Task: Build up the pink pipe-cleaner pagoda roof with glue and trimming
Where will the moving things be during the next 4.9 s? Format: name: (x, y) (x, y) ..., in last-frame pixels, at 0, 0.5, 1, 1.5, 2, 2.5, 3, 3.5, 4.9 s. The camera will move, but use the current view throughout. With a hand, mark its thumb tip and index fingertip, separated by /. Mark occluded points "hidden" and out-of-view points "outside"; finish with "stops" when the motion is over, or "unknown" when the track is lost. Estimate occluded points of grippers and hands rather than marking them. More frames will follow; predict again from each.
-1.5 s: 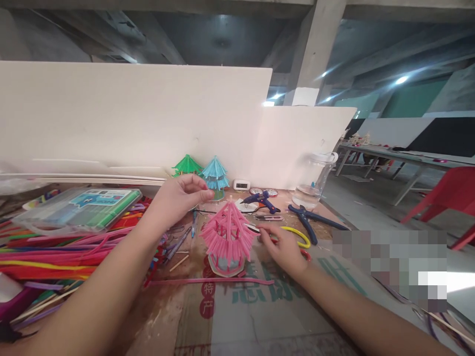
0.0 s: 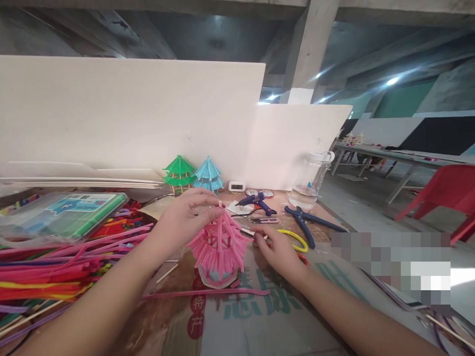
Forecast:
pink pipe-cleaner pagoda: (220, 247) (217, 247) (217, 248) (219, 250) (221, 251) (223, 253) stops
small metal thread snips: (265, 221) (264, 221) (263, 221) (263, 221) (272, 198) (248, 214) (247, 217) stops
left hand: (225, 207)/(223, 211) (224, 209)/(224, 206) (224, 215)/(224, 212) (228, 216)/(229, 214) (230, 217)/(229, 215) (234, 219)/(237, 220) (238, 223)/(238, 221) stops
right hand: (259, 233)/(250, 231) (266, 230)/(255, 226) (265, 221)/(258, 223) (270, 220)/(261, 217) (276, 197)/(270, 196) (257, 221)/(251, 209) (255, 223)/(248, 208) (255, 223)/(247, 208) (254, 224)/(246, 211)

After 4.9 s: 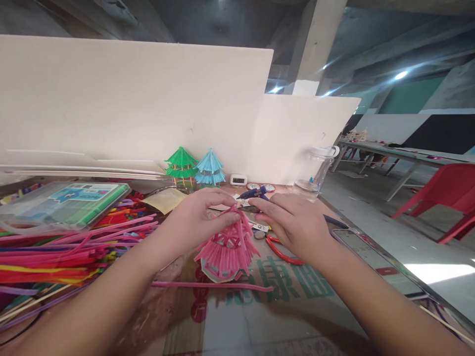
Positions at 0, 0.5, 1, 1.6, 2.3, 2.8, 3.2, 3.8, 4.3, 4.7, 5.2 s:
small metal thread snips: (251, 209) (284, 181) (275, 188) (254, 210) (250, 210) (254, 207) (250, 211) stops
left hand: (243, 213)/(241, 213) (230, 204)/(225, 202) (226, 200)/(227, 202) (240, 213)/(240, 208) (241, 213)/(238, 211) (225, 215)/(233, 210) (239, 215)/(245, 211) (240, 217)/(249, 213) (239, 217)/(246, 215) (237, 216)/(245, 212) (237, 215)/(236, 216)
right hand: (257, 216)/(249, 203) (289, 190)/(282, 176) (281, 195)/(276, 182) (260, 215)/(254, 200) (257, 216)/(252, 204) (262, 213)/(255, 199) (260, 216)/(250, 204) (260, 217)/(250, 206) (260, 218)/(248, 206) (261, 216)/(254, 206) (258, 218)/(253, 206)

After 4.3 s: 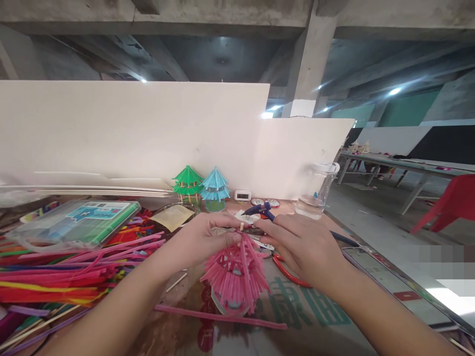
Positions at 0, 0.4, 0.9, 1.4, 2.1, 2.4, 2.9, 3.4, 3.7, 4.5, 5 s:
left hand: (246, 235)/(252, 233) (244, 233)/(251, 229) (244, 232)/(243, 233) (242, 233)/(242, 233) (245, 230)/(241, 228) (236, 225)/(238, 226) (243, 230)/(246, 227) (245, 230)/(247, 229) (243, 229)/(244, 229) (250, 236)/(248, 240) (250, 237)/(251, 243)

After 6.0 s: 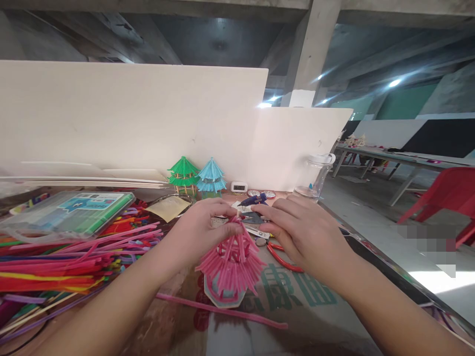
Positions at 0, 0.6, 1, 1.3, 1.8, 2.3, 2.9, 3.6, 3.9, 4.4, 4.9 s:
pink pipe-cleaner pagoda: (231, 264) (234, 264) (235, 265) (235, 265) (234, 263) (233, 261) (239, 250) (238, 249) (240, 251) stops
small metal thread snips: (253, 218) (251, 220) (251, 221) (251, 220) (254, 217) (256, 212) (257, 210) (263, 206) (261, 210) (257, 214) (256, 215)
left hand: (242, 224)/(241, 226) (244, 227)/(244, 228) (246, 226)/(245, 229) (246, 227)/(244, 231) (246, 227)/(241, 230) (243, 221)/(239, 225) (242, 220)/(243, 213) (217, 193)/(217, 191) (244, 214)/(245, 210) (237, 213)/(242, 212) (237, 215)/(242, 216)
right hand: (262, 223)/(254, 212) (260, 225)/(251, 215) (260, 225)/(250, 214) (260, 225)/(251, 215) (264, 223)/(257, 214) (264, 217)/(258, 206) (262, 216)/(259, 205) (269, 212)/(267, 201) (267, 217)/(263, 203) (266, 218)/(259, 209) (267, 218)/(257, 210)

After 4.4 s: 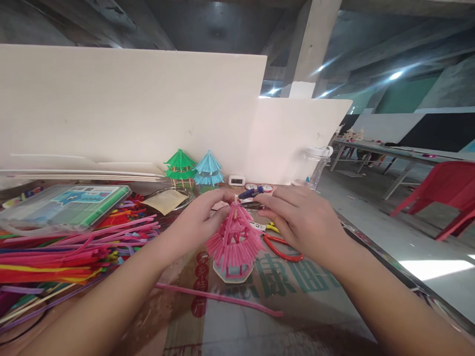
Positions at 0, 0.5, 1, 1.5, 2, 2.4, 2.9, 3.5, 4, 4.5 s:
pink pipe-cleaner pagoda: (235, 242) (236, 244) (235, 243) (236, 243) (233, 248) (233, 250) stops
left hand: (233, 204)/(238, 204) (233, 207)/(238, 208) (234, 208)/(241, 209) (234, 208)/(239, 209) (235, 210)/(234, 210) stops
right hand: (261, 210)/(255, 201) (263, 210)/(252, 202) (260, 211)/(252, 204) (259, 213)/(254, 204) (258, 212)/(254, 205) (259, 213)/(253, 210) (260, 212)/(250, 215) (258, 213)/(249, 214) (255, 213)/(244, 216) (256, 213)/(249, 218)

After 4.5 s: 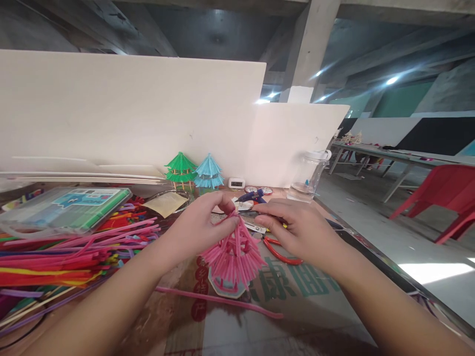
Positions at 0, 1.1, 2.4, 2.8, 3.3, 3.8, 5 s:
right hand: (257, 216)/(250, 220) (256, 214)/(247, 215) (258, 217)/(251, 214) (260, 216)/(253, 213) (259, 219)/(252, 214) (262, 218)/(255, 210) (257, 214)/(247, 214)

